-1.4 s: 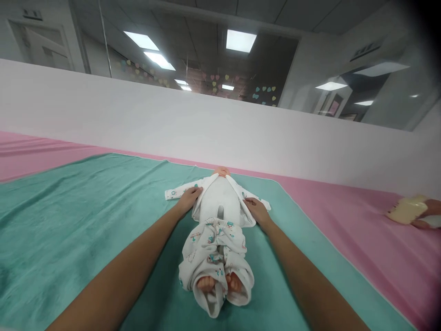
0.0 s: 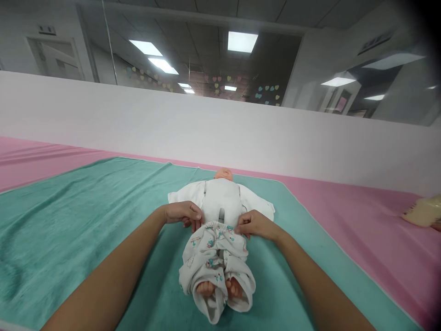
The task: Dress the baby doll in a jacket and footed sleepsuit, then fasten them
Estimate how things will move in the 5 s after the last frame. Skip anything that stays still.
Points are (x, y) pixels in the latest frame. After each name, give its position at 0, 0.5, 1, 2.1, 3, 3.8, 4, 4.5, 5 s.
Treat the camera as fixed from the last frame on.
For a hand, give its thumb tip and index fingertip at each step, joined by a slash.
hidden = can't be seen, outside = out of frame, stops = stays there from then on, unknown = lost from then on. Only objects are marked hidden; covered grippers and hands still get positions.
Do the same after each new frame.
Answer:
white printed sleepsuit pants: (217, 257) (218, 260) (219, 249) (223, 242) (222, 230) (221, 234) stops
left hand: (203, 219)/(203, 225) (213, 229)/(209, 241) (209, 209)/(204, 212) unknown
right hand: (236, 230)/(242, 234) (229, 230)/(233, 230) (232, 216)/(235, 196) (235, 197)/(237, 191) (231, 186)/(235, 190) (243, 212)/(243, 210) (242, 207)/(243, 208) (241, 205)/(243, 202) (245, 201)/(244, 200)

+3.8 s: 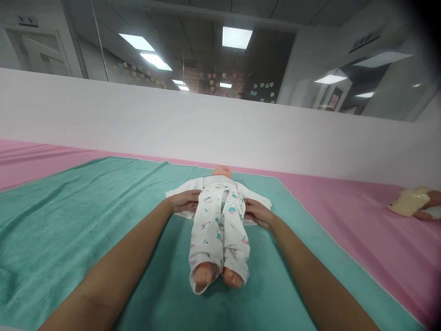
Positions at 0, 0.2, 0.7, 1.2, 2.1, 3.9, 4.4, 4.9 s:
left hand: (204, 201)/(209, 197) (206, 199)/(210, 196) (210, 195)/(206, 196) (207, 192)/(207, 190) (207, 183)/(205, 186) unknown
right hand: (242, 208)/(241, 206) (240, 203)/(241, 204) (239, 201)/(241, 199) (243, 198)/(242, 196) (238, 187)/(238, 194) (235, 194)/(234, 193) (240, 193)/(239, 190) (237, 189)/(235, 190)

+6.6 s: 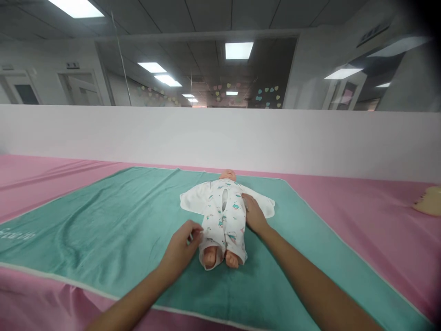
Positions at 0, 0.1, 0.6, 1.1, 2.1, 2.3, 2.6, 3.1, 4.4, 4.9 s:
white printed sleepsuit pants: (224, 222) (223, 223) (223, 215) (221, 216) (219, 222) (221, 224) (221, 231) (219, 236) stops
left hand: (200, 234)/(203, 235) (201, 247)/(202, 246) (203, 238)/(203, 235) (203, 249)/(204, 243) (227, 266)/(236, 253) (232, 264)/(237, 261) (225, 287)/(234, 293) (186, 196)/(180, 194) (193, 195)/(194, 196) (194, 197)/(193, 200)
right hand: (242, 205)/(238, 197) (239, 211)/(236, 209) (220, 251)/(218, 245) (213, 253)/(214, 257) (243, 262)/(240, 264) (249, 268)/(250, 274) (250, 290)/(250, 295) (261, 201)/(264, 201) (223, 180)/(224, 180) (237, 199)/(233, 197)

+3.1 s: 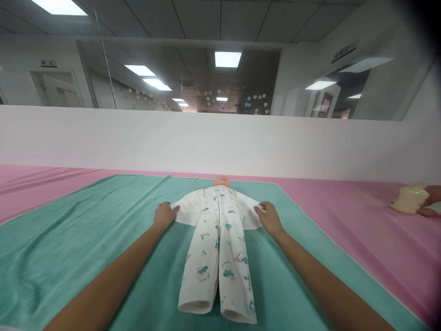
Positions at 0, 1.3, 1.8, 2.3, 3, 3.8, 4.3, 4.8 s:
white printed baby jacket: (220, 198) (215, 195) (216, 195) (220, 196) (222, 196) (214, 202) (209, 196) (214, 200)
left hand: (179, 207)/(172, 205) (185, 205)/(187, 206) (187, 207)/(186, 211) (187, 206)/(187, 207) (225, 215)/(231, 213) (195, 215)/(201, 207) (196, 210)/(200, 206) (203, 222)/(208, 223)
right hand: (258, 209)/(260, 209) (218, 189)/(220, 188) (234, 209)/(229, 207) (236, 211)/(230, 213) (240, 208)/(242, 219) (209, 187)/(213, 188) unknown

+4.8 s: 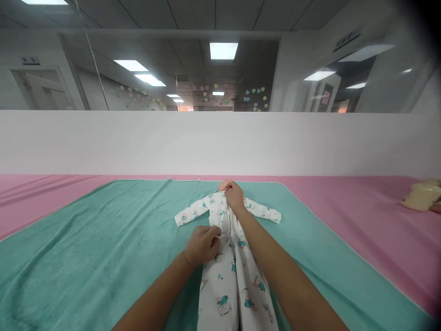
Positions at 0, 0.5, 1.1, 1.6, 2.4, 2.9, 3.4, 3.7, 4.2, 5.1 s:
white printed baby jacket: (223, 210) (225, 212) (229, 213) (229, 213) (231, 209) (230, 215) (229, 217) stops
left hand: (214, 237)/(220, 238) (181, 212)/(177, 214) (173, 211)/(170, 208) (171, 218)/(172, 209) (228, 231)/(227, 234) (220, 200)/(222, 203) (225, 195)/(224, 197) (225, 192)/(224, 194) (226, 195)/(228, 198) (227, 194)/(227, 196)
right hand: (228, 193)/(226, 189) (231, 199)/(226, 193) (276, 215)/(280, 220) (289, 210)/(290, 211) (243, 228)/(241, 233) (238, 206)/(239, 209) (232, 195)/(232, 197) (232, 192)/(232, 195) (232, 194)/(229, 193) (228, 196)/(226, 199)

